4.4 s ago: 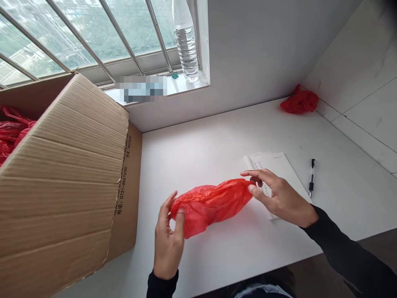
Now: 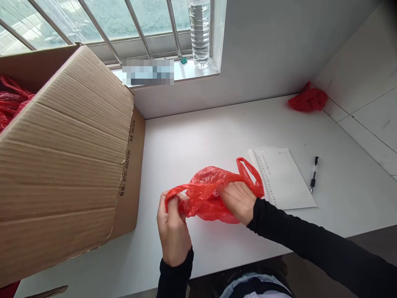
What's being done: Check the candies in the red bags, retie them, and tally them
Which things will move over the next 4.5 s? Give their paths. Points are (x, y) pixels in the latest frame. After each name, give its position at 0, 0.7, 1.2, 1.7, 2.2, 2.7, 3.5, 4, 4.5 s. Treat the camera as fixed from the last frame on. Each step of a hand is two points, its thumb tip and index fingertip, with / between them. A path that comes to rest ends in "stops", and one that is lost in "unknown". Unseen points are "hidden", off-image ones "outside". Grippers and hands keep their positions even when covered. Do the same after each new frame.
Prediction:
red plastic bag of candies: (210, 195) (216, 195) (221, 194) (223, 191) (228, 191) (250, 206) (269, 244) (251, 232) (241, 231)
left hand: (180, 192)/(184, 196) (185, 195)/(188, 180) (199, 198)/(195, 181) (209, 204)/(192, 190) (194, 201)/(161, 186) (243, 230)/(257, 223) (217, 202)/(227, 236) (223, 203)/(233, 218) (224, 206)/(234, 210)

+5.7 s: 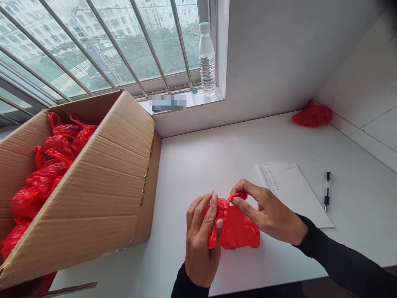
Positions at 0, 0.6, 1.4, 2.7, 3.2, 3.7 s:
red plastic bag of candies: (236, 225) (233, 239) (228, 281) (184, 151) (213, 120) (217, 116)
left hand: (213, 221)/(216, 197) (222, 242)/(223, 215) (214, 267)/(213, 253) (193, 163)/(192, 161) (221, 132)/(218, 131) (212, 129)/(208, 130)
right hand: (235, 197)/(236, 202) (262, 205)/(253, 206) (256, 240)/(248, 224) unknown

